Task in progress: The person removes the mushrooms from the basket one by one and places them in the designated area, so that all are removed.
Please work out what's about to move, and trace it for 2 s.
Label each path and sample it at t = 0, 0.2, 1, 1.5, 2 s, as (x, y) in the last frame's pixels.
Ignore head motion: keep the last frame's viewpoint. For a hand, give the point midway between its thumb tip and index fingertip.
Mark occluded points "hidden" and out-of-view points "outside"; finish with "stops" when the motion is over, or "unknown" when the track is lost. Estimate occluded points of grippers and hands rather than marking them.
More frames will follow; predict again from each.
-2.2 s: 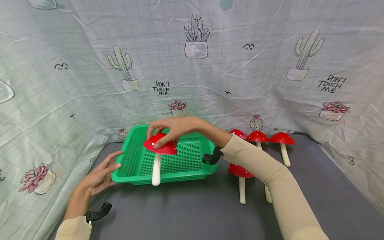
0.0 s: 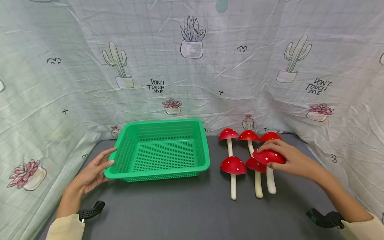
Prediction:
red-capped toy mushroom with white stem: (269, 165) (275, 171) (288, 176) (288, 175) (284, 175)
right hand: (261, 160) (268, 164) (285, 168) (283, 167) (278, 168)

